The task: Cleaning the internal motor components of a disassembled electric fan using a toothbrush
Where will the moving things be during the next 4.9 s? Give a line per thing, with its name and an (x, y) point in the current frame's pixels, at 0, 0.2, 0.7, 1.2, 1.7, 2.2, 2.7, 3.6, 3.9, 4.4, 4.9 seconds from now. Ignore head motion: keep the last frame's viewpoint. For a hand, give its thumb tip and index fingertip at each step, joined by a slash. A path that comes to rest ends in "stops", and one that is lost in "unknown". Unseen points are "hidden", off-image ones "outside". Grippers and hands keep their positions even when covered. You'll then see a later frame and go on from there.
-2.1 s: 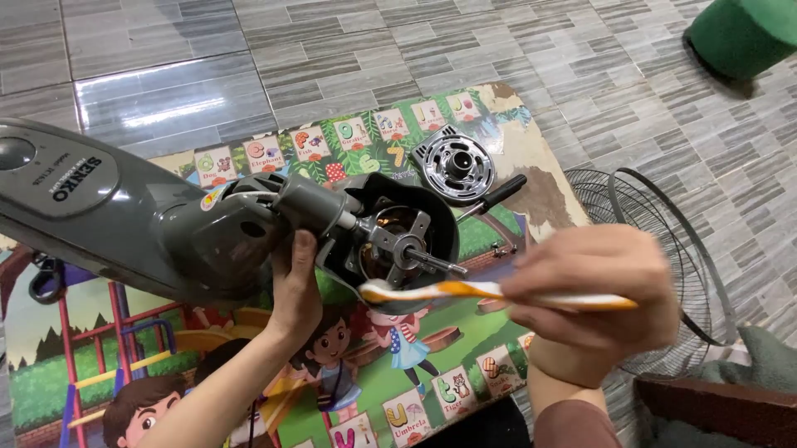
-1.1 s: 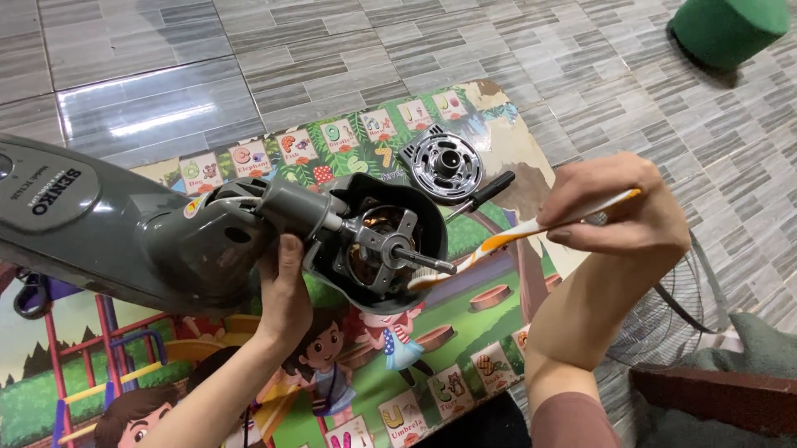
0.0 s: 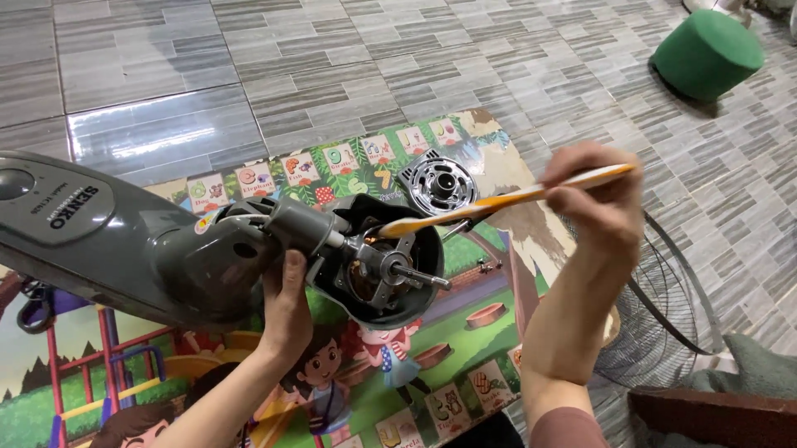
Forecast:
orange and white toothbrush: (511, 199) (447, 219) (465, 208) (505, 225) (528, 221) (568, 103) (520, 193) (492, 221) (535, 238) (473, 285) (494, 249)
left hand: (293, 254)/(275, 236) (292, 251)/(275, 233) (295, 251)/(275, 231) (292, 261)/(293, 236) (295, 262)/(293, 241) (293, 262)/(296, 242) (293, 265)/(290, 241) (295, 263)/(294, 244) (298, 263)/(298, 242) (295, 260)/(296, 241) (296, 259)/(304, 240)
right hand: (543, 200)/(546, 181) (477, 213)/(476, 203) (496, 201)/(496, 190) (536, 243)/(534, 218) (564, 239)/(563, 211) (569, 133)/(562, 117) (588, 202)/(560, 180) (507, 229)/(494, 214) (551, 241)/(550, 238) (498, 311)/(513, 257) (520, 263)/(507, 245)

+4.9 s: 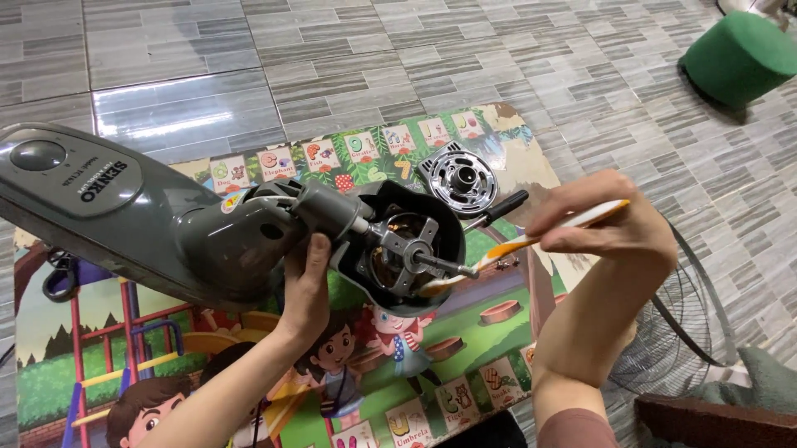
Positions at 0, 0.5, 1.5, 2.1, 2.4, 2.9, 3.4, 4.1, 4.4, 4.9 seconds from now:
orange and white toothbrush: (523, 241) (522, 256) (543, 235) (548, 198) (534, 192) (542, 191) (551, 202) (483, 227) (535, 209) (546, 223)
left hand: (320, 241)/(326, 223) (320, 241)/(317, 224) (319, 240)/(320, 223) (319, 245)/(314, 221) (315, 243)/(315, 228) (318, 244)/(318, 228) (314, 242)/(310, 219) (315, 237)/(300, 214) (315, 243)/(311, 220) (319, 240)/(317, 222)
right hand: (550, 257)/(537, 238) (543, 270)/(535, 257) (565, 223)/(564, 228) (595, 155)/(578, 164) (563, 161)/(555, 160) (569, 166)/(566, 165) (567, 191)/(569, 188) (517, 239)/(489, 232) (558, 204)/(543, 205) (560, 228)/(550, 222)

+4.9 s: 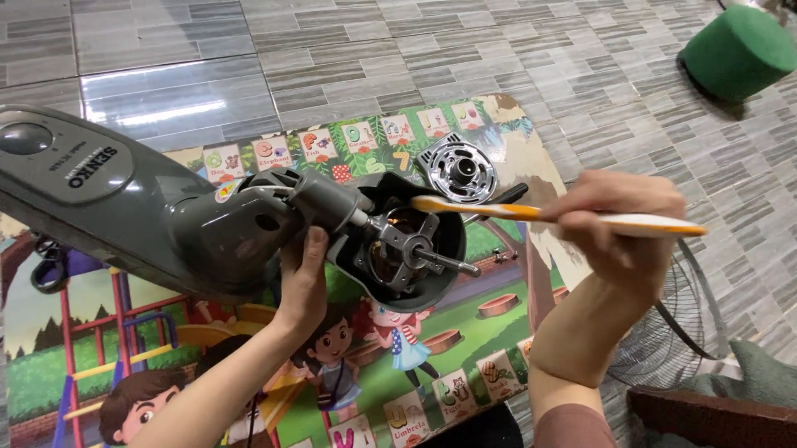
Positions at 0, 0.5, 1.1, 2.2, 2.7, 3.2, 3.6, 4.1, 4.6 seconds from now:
orange and white toothbrush: (548, 217) (519, 221) (514, 234) (446, 265) (526, 344) (426, 319) (461, 332) (534, 307) (537, 279)
right hand: (563, 222)/(552, 216) (548, 249)/(538, 213) (531, 247)/(529, 224) (472, 307)/(453, 271) (552, 395)/(589, 349) (425, 345)/(431, 317) (463, 355)/(467, 329) (572, 333)/(566, 301) (555, 296)/(552, 279)

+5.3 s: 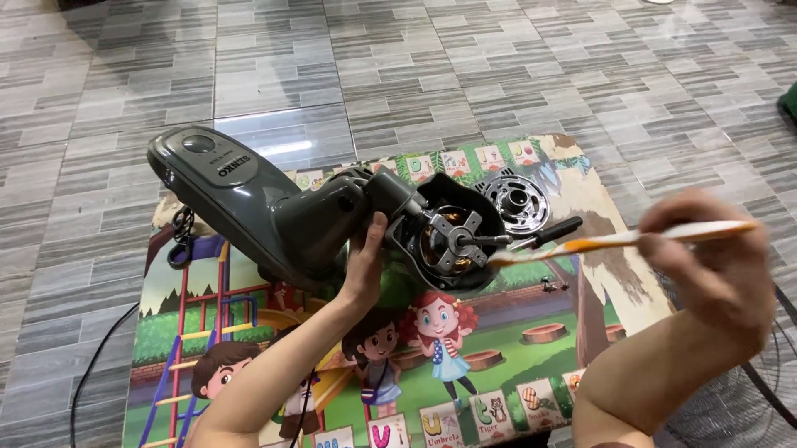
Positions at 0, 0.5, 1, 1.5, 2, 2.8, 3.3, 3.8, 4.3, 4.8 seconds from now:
orange and white toothbrush: (620, 240) (589, 227) (547, 263) (563, 280) (627, 230) (489, 198) (480, 191) (514, 208) (592, 220) (527, 208)
right hand: (654, 251)/(645, 232) (611, 209)/(617, 219) (550, 254)/(569, 276) (563, 275)/(588, 292) (647, 226)/(675, 225) (484, 194)/(491, 192) (489, 189)/(479, 179) (534, 221)/(537, 208) (611, 236)/(635, 216) (533, 205)/(535, 206)

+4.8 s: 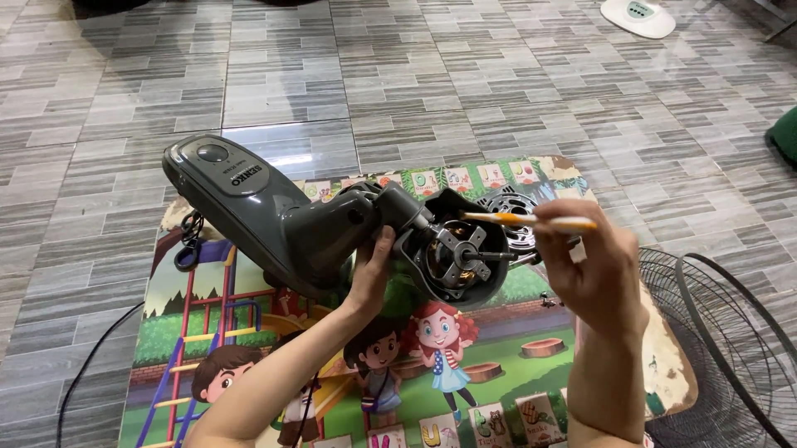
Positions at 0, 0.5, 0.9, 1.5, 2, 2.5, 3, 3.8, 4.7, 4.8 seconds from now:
orange and white toothbrush: (526, 220) (559, 230) (541, 220) (515, 221) (513, 219) (523, 227) (645, 272) (451, 280) (457, 276) (466, 299)
right hand: (532, 218)/(534, 219) (583, 244)/(586, 222) (550, 218)/(556, 209) (527, 228)/(526, 226) (527, 227)/(519, 224) (540, 250)/(538, 235) (731, 286)/(714, 289) (446, 298)/(454, 268) (467, 296)/(463, 286) (472, 336)/(469, 320)

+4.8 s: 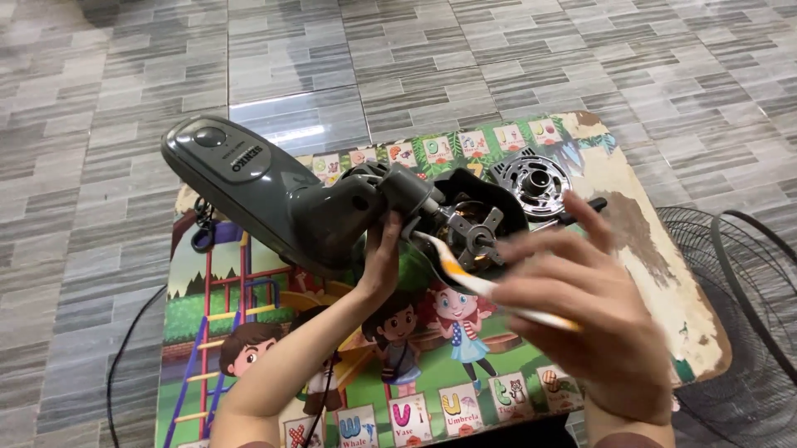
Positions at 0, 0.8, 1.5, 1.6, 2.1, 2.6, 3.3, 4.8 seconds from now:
orange and white toothbrush: (483, 287) (439, 320) (444, 309) (443, 307) (485, 343) (546, 365) (504, 356) (622, 177)
dark gray Senko fan body with exposed motor: (326, 214) (325, 225) (357, 217) stops
left hand: (393, 219)/(396, 204) (401, 218)/(413, 205) (430, 217)/(441, 208) (433, 214)/(444, 208) (440, 216)/(446, 201) (440, 217)/(443, 198) (441, 215)/(446, 198) (437, 215)/(430, 196)
right hand: (491, 326)/(487, 310) (438, 359)/(434, 360) (440, 339)/(427, 338) (423, 343)/(434, 329) (473, 407)/(487, 383) (550, 420)/(557, 408) (491, 384)/(494, 374) (632, 160)/(638, 154)

